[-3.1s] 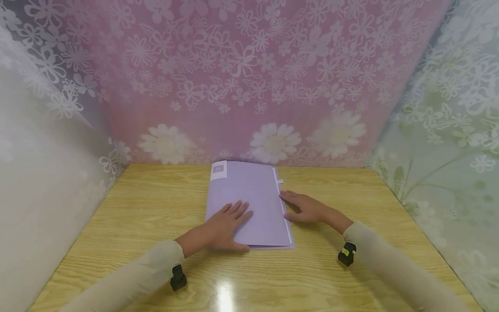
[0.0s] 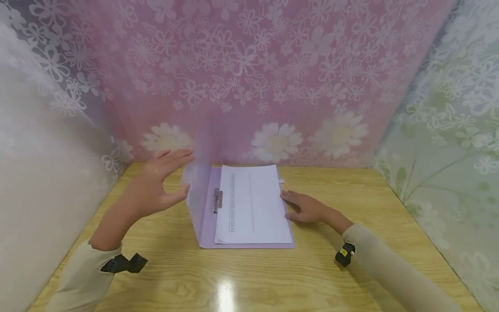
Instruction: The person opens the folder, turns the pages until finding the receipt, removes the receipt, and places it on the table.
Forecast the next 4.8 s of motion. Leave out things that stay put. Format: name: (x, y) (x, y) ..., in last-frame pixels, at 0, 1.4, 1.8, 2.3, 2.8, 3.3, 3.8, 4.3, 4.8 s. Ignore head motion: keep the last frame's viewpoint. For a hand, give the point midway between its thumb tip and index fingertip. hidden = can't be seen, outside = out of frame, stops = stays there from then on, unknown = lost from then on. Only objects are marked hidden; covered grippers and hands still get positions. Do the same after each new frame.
left hand: (197, 170) (136, 214) (145, 211) (162, 197) (181, 188) (216, 186) (242, 199) (247, 214) (242, 221)

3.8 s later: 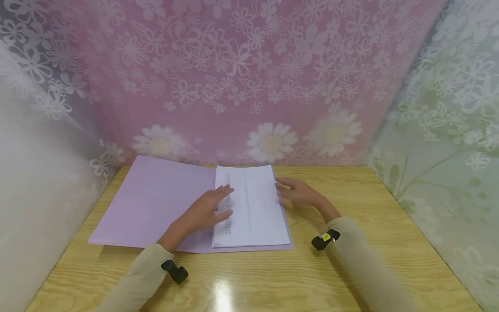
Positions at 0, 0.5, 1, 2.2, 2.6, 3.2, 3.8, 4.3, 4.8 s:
left hand: (239, 201) (244, 216) (238, 224) (235, 227) unknown
right hand: (281, 185) (276, 176) (276, 175) (275, 176) (275, 174) (275, 174) (270, 182) (265, 186) (259, 186)

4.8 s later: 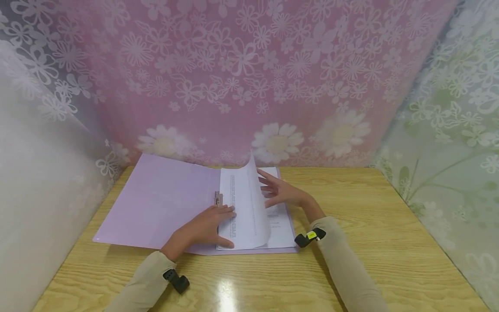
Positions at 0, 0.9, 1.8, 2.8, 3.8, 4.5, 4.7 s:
white sheet with printed table: (249, 205) (249, 202) (242, 199) (229, 202) (215, 199) (204, 200) (203, 200)
right hand: (264, 187) (258, 186) (251, 190) (249, 191) (249, 193) (262, 183) (267, 180)

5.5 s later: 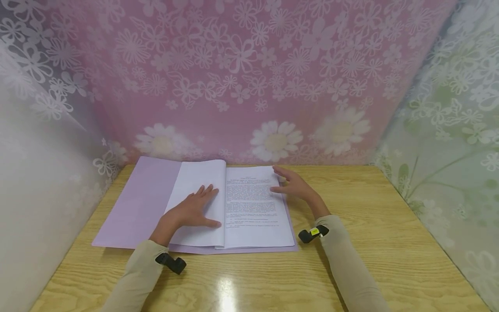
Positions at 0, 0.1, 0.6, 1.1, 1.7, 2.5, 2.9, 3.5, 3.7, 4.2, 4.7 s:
white sheet with printed table: (197, 202) (197, 202) (193, 206) (190, 210) stops
white sheet with text paragraphs: (253, 205) (253, 205) (253, 205) (253, 205) (253, 206) (252, 206) (252, 204) (251, 201) (250, 200) (244, 199) (238, 199)
right hand: (277, 178) (277, 178) (278, 179) (278, 179) (278, 176) (282, 174) (282, 180) (274, 189) (271, 188) (260, 185) (251, 187)

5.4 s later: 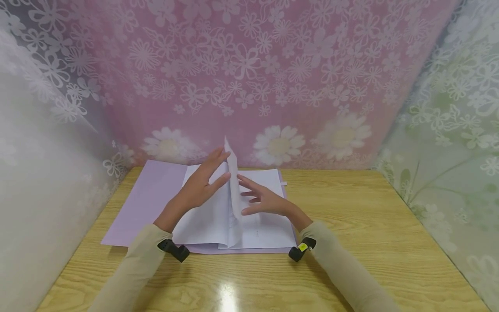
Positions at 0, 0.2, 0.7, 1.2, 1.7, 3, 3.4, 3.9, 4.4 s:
white sheet with text paragraphs: (235, 192) (233, 193) (228, 193) (215, 200) (200, 204) stops
left hand: (235, 164) (241, 170) (231, 186) (223, 193) (220, 205) (215, 213) unknown
right hand: (245, 192) (244, 193) (246, 190) (251, 185) (266, 179) (281, 181) stops

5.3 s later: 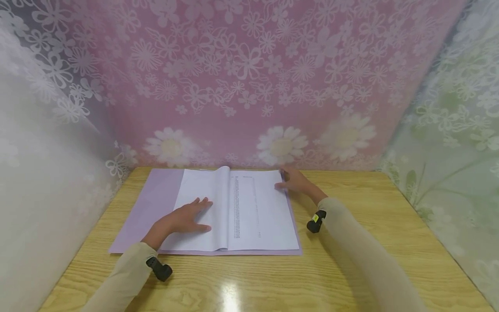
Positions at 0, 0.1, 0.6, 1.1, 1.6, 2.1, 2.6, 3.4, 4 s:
right hand: (281, 176) (280, 175) (279, 174) (279, 173) (280, 171) (284, 184) (285, 193) (275, 192) (265, 190)

